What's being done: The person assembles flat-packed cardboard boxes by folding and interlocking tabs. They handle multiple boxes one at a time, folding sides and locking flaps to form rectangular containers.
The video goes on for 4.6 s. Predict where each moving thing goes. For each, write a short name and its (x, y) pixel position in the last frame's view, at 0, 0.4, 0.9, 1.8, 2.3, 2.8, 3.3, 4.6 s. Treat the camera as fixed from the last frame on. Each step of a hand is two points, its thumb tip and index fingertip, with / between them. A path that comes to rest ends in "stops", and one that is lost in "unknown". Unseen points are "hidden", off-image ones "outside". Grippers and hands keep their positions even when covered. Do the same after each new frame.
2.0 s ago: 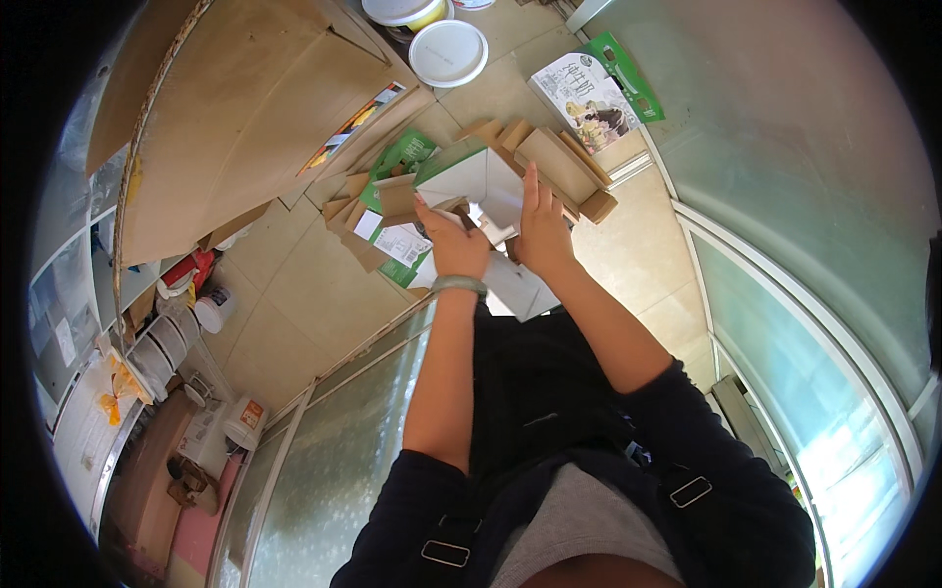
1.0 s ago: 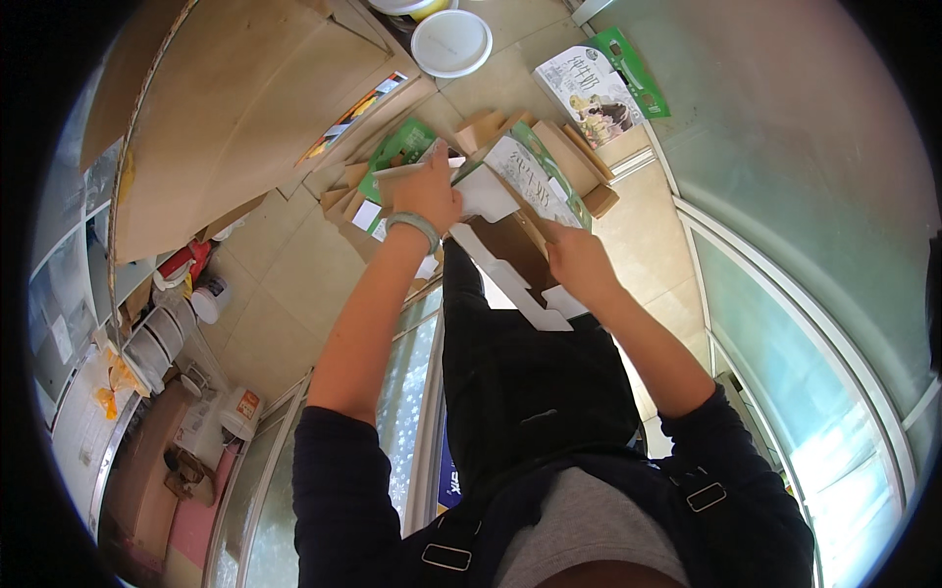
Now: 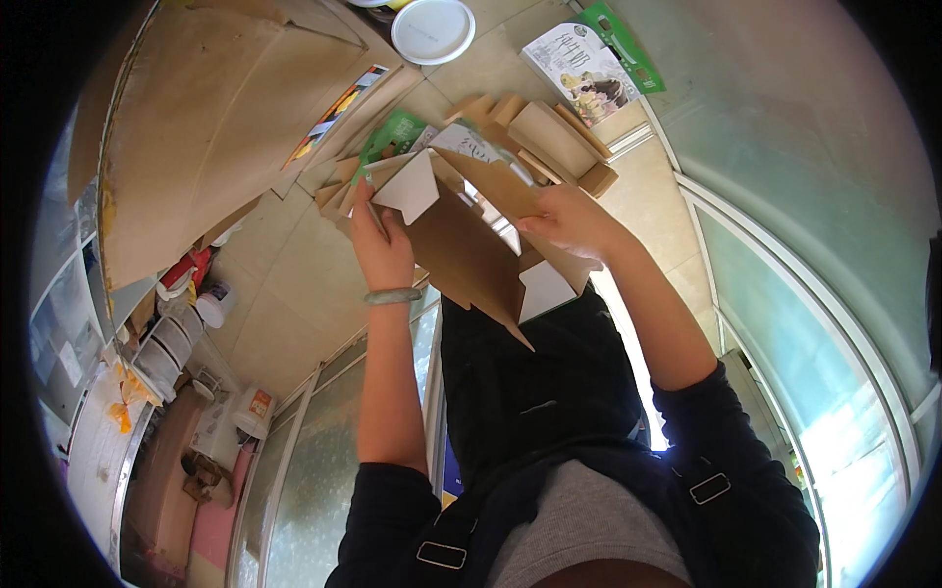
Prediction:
green and white milk carton box: (474, 235) (463, 218) (447, 240) (406, 222) (412, 170) stops
green and white milk carton box: (589, 69) (589, 69) (589, 69) (589, 69) (580, 79) (560, 50) (603, 188) (528, 290)
left hand: (391, 211)/(372, 171) (403, 229)/(388, 207) (395, 299)/(368, 281) (365, 291)/(355, 289) (373, 247)/(350, 260) (482, 194)/(444, 152) (490, 265)/(416, 173) (465, 349)/(440, 267)
right hand: (523, 226)/(537, 220) (535, 248)/(587, 206) (527, 243)/(543, 224) (587, 194)/(590, 181) (624, 53)/(648, 44) (634, 91)/(636, 86) (707, 196)/(697, 180) (541, 260)/(529, 247)

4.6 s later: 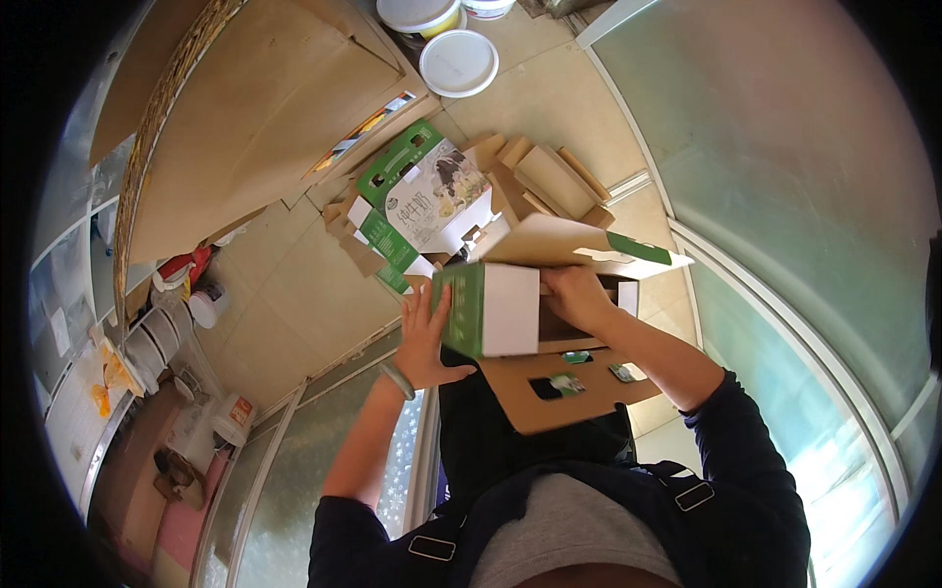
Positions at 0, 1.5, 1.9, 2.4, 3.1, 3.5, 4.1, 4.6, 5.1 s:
green and white milk carton box: (545, 316) (533, 323) (531, 310) (535, 305) (527, 314) (521, 313) (513, 313) (511, 315) (589, 442)
brown cardboard tray insert: hidden (537, 311) (546, 309) (579, 309) (553, 302) (550, 296) (544, 297) (563, 287) (772, 517)
left hand: (469, 371)/(454, 291) (451, 361)/(447, 293) (447, 359)/(452, 256) (461, 368)/(473, 273) (438, 380)/(439, 289) (437, 377)/(437, 283) (436, 374)/(426, 281) (446, 380)/(438, 287) (463, 445)/(446, 377)
right hand: (545, 293)/(536, 280) (550, 290)/(539, 270) (537, 299)/(536, 278) (577, 303)/(577, 281) (599, 291)/(607, 286) (562, 349)/(552, 325) (562, 357)/(562, 349) (583, 344)/(579, 332) (619, 433)/(569, 359)

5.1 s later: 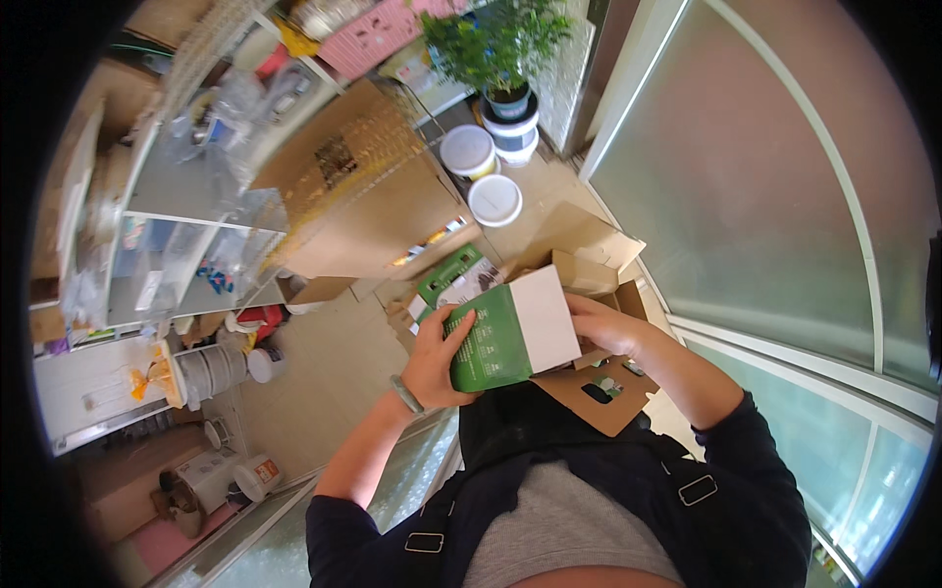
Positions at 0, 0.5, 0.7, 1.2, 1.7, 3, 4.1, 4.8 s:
green and white milk carton box: (533, 326) (430, 331) (404, 323) (416, 357) (462, 344) (372, 331) (451, 326) (503, 308)
brown cardboard tray insert: (592, 287) (573, 271) (581, 263) (590, 312) stops
folded brown corrugated cardboard sheet: hidden hidden hidden hidden hidden (554, 246) hidden (514, 363)
left hand: (477, 391)/(471, 312) (403, 398)/(379, 333) (380, 392)/(346, 333) (365, 418)/(342, 357) (389, 415)/(400, 335) (336, 386)/(317, 302) (397, 324)/(409, 344) (422, 324)/(404, 331)
right hand: (549, 324)/(530, 309) (626, 257)/(611, 230) (637, 250)/(628, 231) (526, 310)/(519, 299) (444, 333)/(422, 300) (578, 256)/(592, 214) (520, 356)/(473, 316) (529, 294)/(532, 282)

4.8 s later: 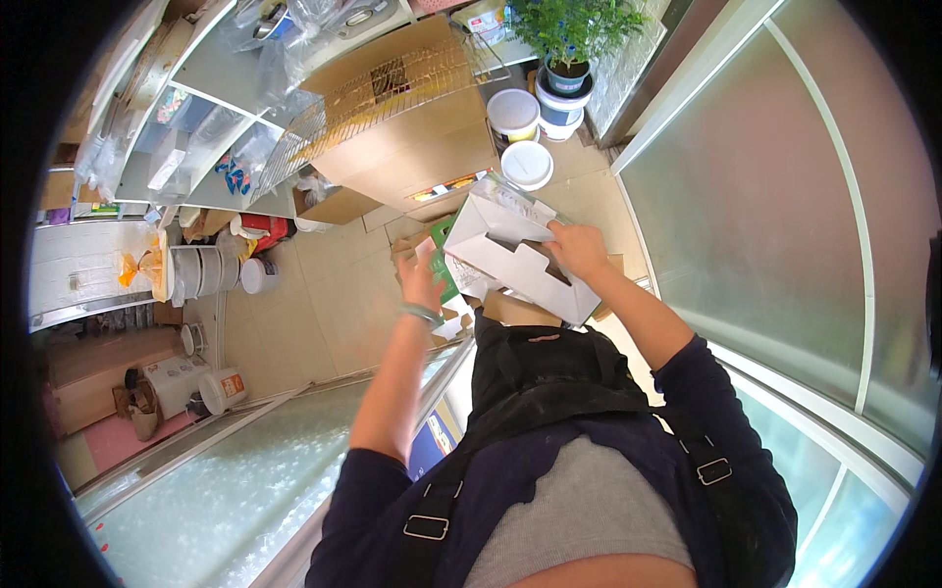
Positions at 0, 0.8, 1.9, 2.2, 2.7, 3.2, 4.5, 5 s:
green and white milk carton box: (518, 253) (520, 240) (550, 251) (545, 254) (531, 239) (531, 224) (446, 295) (481, 267)
left hand: (438, 245)/(414, 254) (520, 258)/(472, 216) (533, 276)/(512, 219) (507, 275)/(486, 234) (506, 252)/(506, 243) (449, 263)/(460, 249) (399, 319)/(385, 318) (448, 327)/(430, 324)
right hand: (547, 245)/(553, 236) (527, 249)/(546, 188) (570, 261)/(572, 205) (571, 256)/(558, 235) (579, 237)/(601, 185) (608, 244)/(601, 243) (626, 334)/(620, 323) (637, 346)/(631, 338)

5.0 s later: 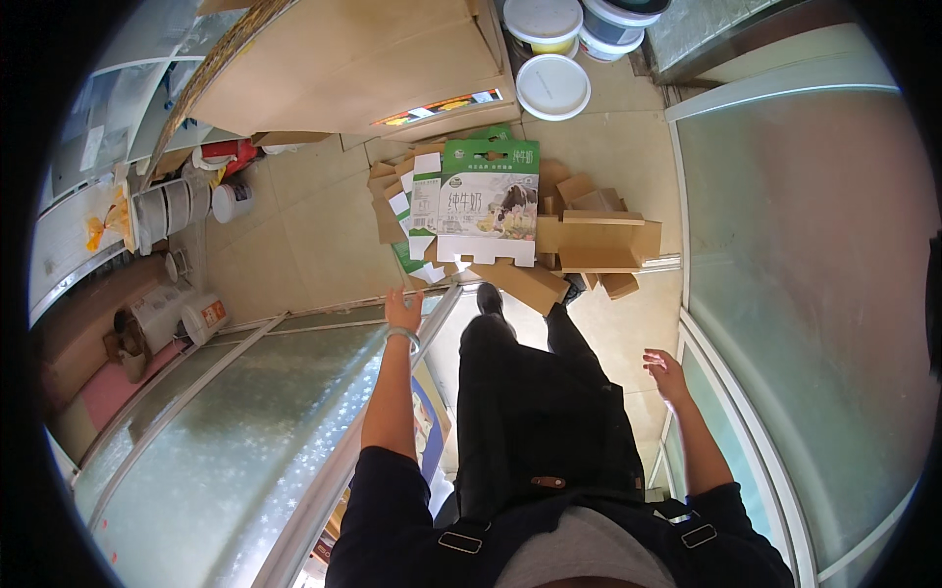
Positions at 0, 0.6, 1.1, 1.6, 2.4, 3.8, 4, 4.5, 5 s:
brown cardboard tray insert: (596, 240) (596, 240) (596, 243) (596, 227) (563, 252) (677, 357) (716, 404) (753, 510) (688, 330)
stack of brown cardboard inserts: (581, 198) (581, 198) (581, 198) hidden hidden hidden hidden (846, 431) (687, 249)
left hand: (419, 293)/(399, 285) (449, 262)/(437, 244) (578, 248)/(581, 227) (569, 254)/(561, 249) (478, 265)/(482, 249) (613, 254)/(610, 242) (673, 303)/(669, 285) (661, 401)/(686, 367) (606, 349)/(602, 300)
right hand: (649, 366)/(645, 351) (598, 312)/(610, 314) (596, 275)/(604, 279) (620, 231)/(635, 221) (585, 284)/(601, 273) (686, 446)/(696, 444) (695, 505)/(706, 503) (731, 503)/(766, 473) (736, 378)/(753, 354)

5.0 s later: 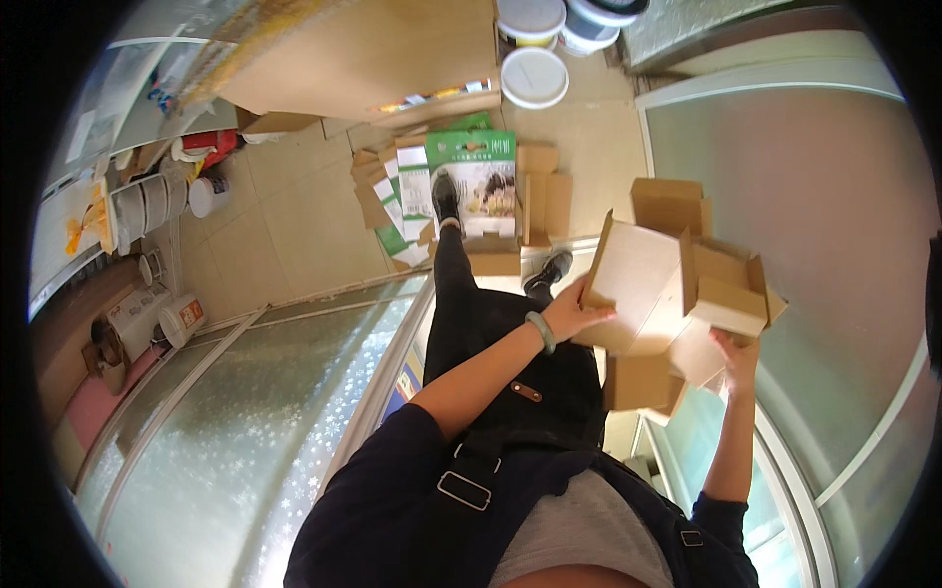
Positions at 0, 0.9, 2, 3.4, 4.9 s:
green and white milk carton box: (468, 184) (468, 184) (468, 184) hidden (487, 173)
brown cardboard tray insert: (677, 294) (559, 223) (639, 279) (442, 206) (451, 223)
folded brown corrugated cardboard sheet: (496, 263) (496, 263) (537, 239) hidden hidden
stack of brown cardboard inserts: (680, 228) (572, 182) (617, 231) (415, 156) (419, 191)
left hand: (609, 314)/(600, 273) (509, 210)/(512, 208) (517, 231)/(521, 219) (451, 230)/(436, 212) (451, 222)/(425, 230)
right hand: (717, 335)/(729, 315) (594, 229)/(594, 223) (653, 293)/(660, 286) (483, 196)/(485, 183) (447, 165)/(453, 165)

